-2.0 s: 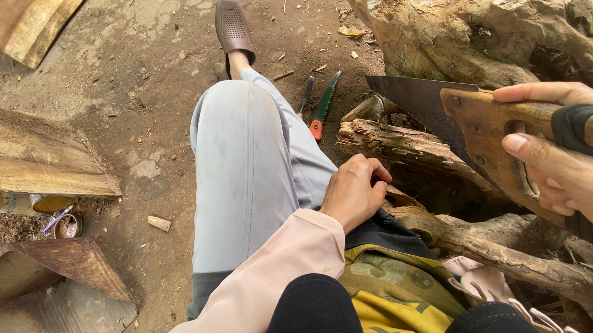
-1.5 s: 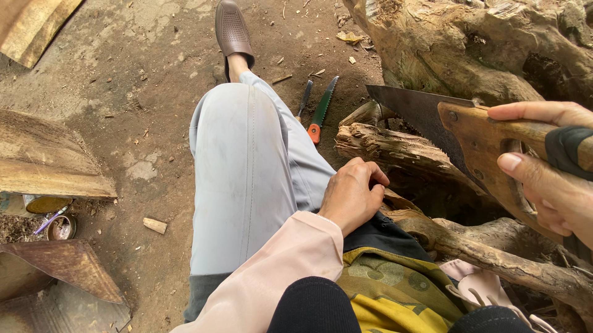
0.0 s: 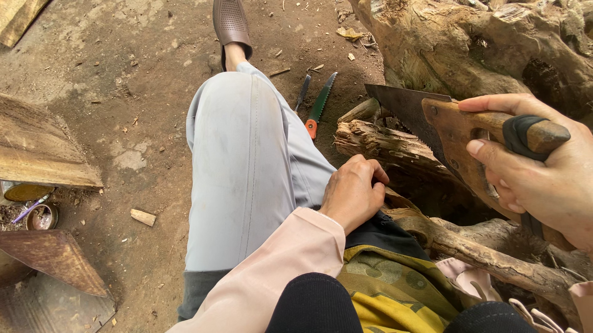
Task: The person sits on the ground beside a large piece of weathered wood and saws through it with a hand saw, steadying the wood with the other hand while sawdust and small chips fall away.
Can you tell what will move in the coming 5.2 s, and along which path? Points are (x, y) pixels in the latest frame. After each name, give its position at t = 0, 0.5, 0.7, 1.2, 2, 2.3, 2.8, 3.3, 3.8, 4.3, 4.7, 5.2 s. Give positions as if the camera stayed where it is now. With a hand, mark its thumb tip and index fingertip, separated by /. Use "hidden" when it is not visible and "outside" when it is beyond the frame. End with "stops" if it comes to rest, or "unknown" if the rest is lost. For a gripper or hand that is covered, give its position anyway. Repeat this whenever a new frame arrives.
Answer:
hand saw with wooden handle: (456, 135) (445, 132) (413, 116) (424, 116) (402, 103) (435, 120) (431, 119) (427, 117) (412, 112) (406, 106) (393, 97) (392, 96)
left hand: (379, 185)/(382, 183) (380, 185)/(382, 183) (382, 186)/(385, 183) (387, 188)/(390, 186) stops
right hand: (473, 151)/(465, 115) (447, 146)/(440, 111) (415, 131)/(411, 100) (431, 134)/(427, 101) (418, 121)/(415, 94) (442, 139)/(439, 110) (437, 133)/(432, 103) (431, 133)/(426, 100) (430, 132)/(425, 103) (420, 129)/(417, 100) (407, 116)/(403, 88) (402, 113)/(397, 84)

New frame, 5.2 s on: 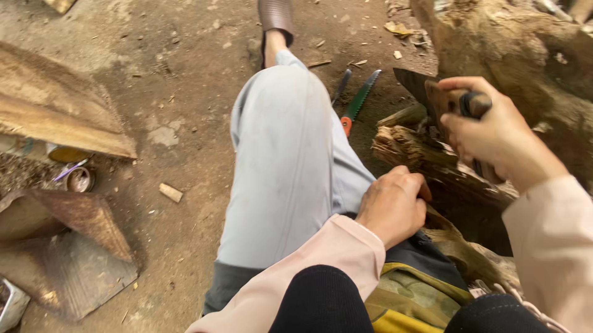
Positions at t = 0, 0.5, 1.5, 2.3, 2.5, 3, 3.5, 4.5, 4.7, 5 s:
hand saw with wooden handle: (439, 104) (449, 110) (442, 104) (484, 140) (459, 121) (465, 129) (478, 140) (493, 147) (447, 108) (486, 145)
right hand: (448, 123)/(447, 91) (463, 131)/(464, 101) (453, 129)/(453, 95) (485, 161)/(483, 119) (465, 138)/(465, 106) (467, 144)/(466, 108) (478, 158)/(477, 119) (498, 171)/(496, 132) (458, 128)/(457, 96) (491, 168)/(490, 131)

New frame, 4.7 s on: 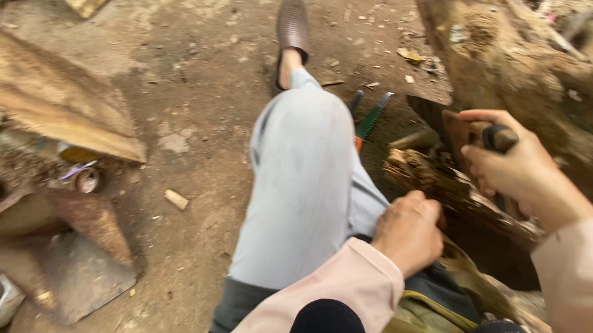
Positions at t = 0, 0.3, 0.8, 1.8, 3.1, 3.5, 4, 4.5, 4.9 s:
hand saw with wooden handle: (457, 135) (494, 173) (485, 169) (488, 159) (484, 162) (512, 180) (509, 181) (508, 174) (467, 143)
right hand: (467, 155)/(467, 123) (499, 197)/(499, 160) (488, 186)/(487, 149) (488, 167)/(486, 130) (494, 180)/(492, 144) (518, 200)/(517, 159) (516, 208)/(517, 166) (516, 203)/(516, 162) (479, 166)/(478, 129)

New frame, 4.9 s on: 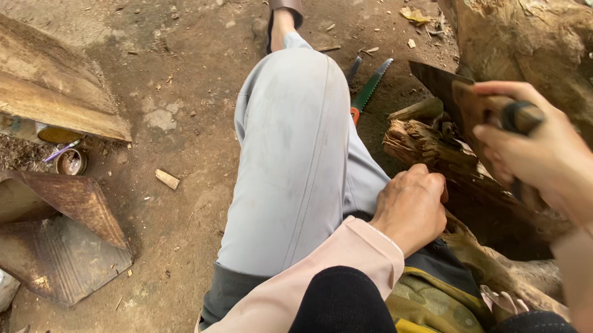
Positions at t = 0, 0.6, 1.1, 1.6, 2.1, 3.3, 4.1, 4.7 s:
hand saw with wooden handle: (471, 111) (490, 131) (474, 116) (466, 105) (459, 98) (503, 135) (463, 98) (468, 99)
right hand: (482, 135)/(484, 96) (501, 159)/(504, 115) (485, 143)/(489, 105) (478, 135)/(479, 98) (467, 122)/(469, 87) (511, 160)/(512, 119) (477, 124)/(480, 89) (483, 122)/(486, 87)

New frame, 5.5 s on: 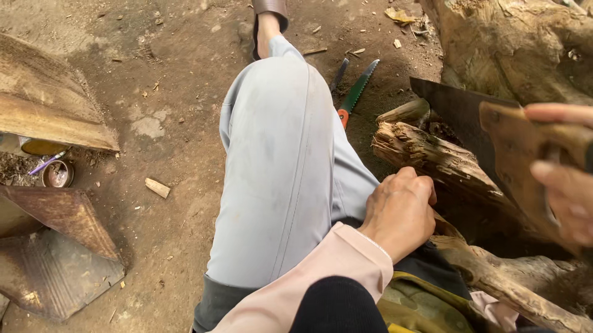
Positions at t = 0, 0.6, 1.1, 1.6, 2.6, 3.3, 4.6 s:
hand saw with wooden handle: (512, 146) (493, 126) (527, 108) (510, 111) (490, 118) (452, 95) (502, 147)
right hand: (520, 165)/(516, 116) (499, 112)/(489, 106) (556, 59)/(512, 76) (524, 69)/(498, 79) (490, 92)/(479, 93) (472, 90)/(464, 88) (504, 145)/(494, 121)

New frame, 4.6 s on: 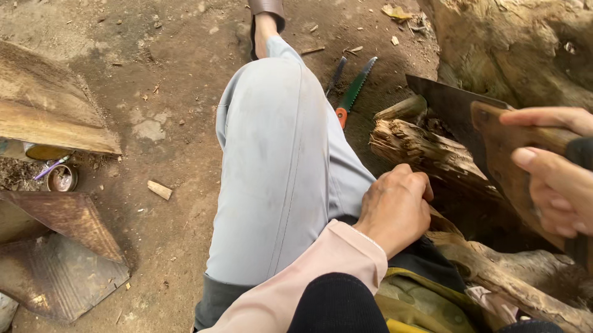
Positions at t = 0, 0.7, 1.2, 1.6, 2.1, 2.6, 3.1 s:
hand saw with wooden handle: (502, 142) (449, 101) (447, 96) (469, 119) (465, 111) (461, 111) (455, 112)
right hand: (504, 141)/(493, 117) (466, 119)/(458, 97) (458, 109)/(449, 84) (474, 131)/(466, 100) (476, 125)/(466, 98) (462, 118)/(454, 90) (462, 126)/(457, 95)

